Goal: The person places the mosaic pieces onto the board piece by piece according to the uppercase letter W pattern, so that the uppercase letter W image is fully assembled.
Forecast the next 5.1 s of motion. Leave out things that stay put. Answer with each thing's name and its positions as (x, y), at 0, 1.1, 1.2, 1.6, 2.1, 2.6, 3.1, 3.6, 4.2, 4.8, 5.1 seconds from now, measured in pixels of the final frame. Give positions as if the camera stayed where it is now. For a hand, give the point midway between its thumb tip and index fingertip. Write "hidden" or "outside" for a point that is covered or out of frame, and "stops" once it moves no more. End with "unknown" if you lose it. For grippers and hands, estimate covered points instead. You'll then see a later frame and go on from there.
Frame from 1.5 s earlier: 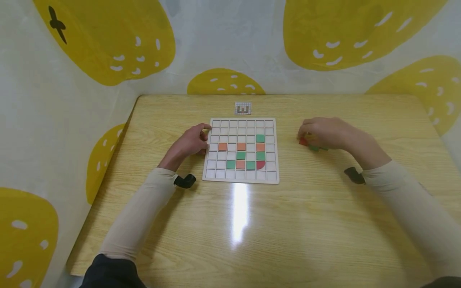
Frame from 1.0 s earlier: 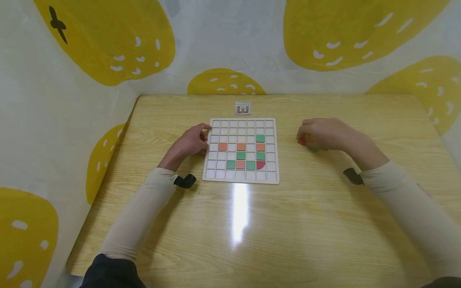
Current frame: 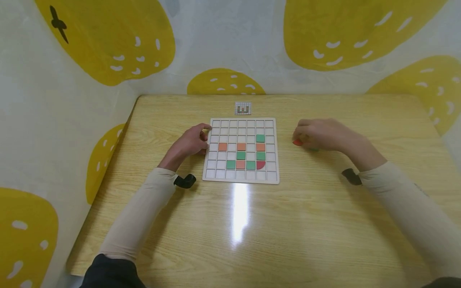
red quarter-circle tile: (297, 143) (297, 144) (297, 144) (296, 145) (294, 142) (289, 141) (280, 140) (265, 143) (250, 148) (238, 153) (233, 155)
right hand: (306, 144) (306, 148) (305, 148) (304, 148) (302, 146) (297, 144) (286, 143) (272, 145) (256, 150) (243, 156) (239, 159)

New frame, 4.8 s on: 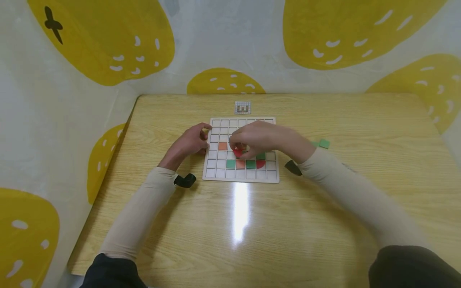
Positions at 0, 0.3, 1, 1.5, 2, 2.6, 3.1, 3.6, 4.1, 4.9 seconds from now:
red quarter-circle tile: (238, 153) (233, 155) (224, 162) stops
right hand: (243, 156) (239, 159) (229, 164) (226, 165) (226, 166) (237, 160) (260, 151) (282, 145) (303, 146) (322, 150)

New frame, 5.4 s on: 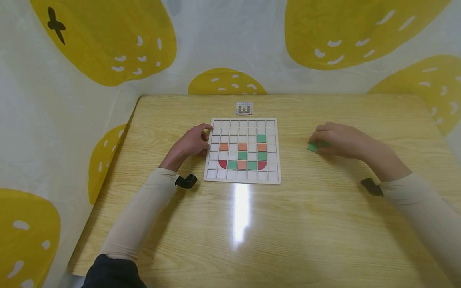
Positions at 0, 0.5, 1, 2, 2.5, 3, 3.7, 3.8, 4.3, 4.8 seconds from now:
green square tile: (313, 147) (311, 148) (308, 146) (294, 138) (279, 137) (262, 140) (242, 147) (239, 148) (229, 152) (223, 156)
right hand: (319, 150) (318, 151) (316, 149) (301, 140) (286, 139) (268, 141) (247, 147) (245, 149) (233, 154) (229, 155)

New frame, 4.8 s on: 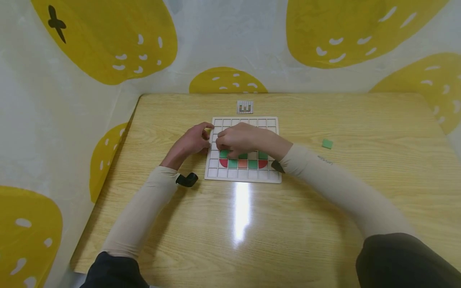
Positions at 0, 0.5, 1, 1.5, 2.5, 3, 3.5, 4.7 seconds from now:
right hand: (229, 154) (232, 154) (250, 147) (272, 143) (319, 143) (331, 145) stops

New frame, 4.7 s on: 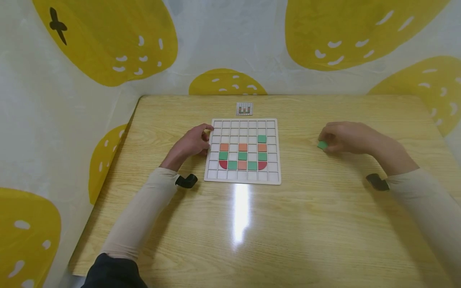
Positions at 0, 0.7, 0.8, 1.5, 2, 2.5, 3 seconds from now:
green square tile: (322, 145) (316, 143) (314, 141) (294, 134) (281, 132) (267, 132) (253, 135)
right hand: (329, 147) (322, 145) (320, 144) (302, 135) (288, 133) (273, 133) (260, 136)

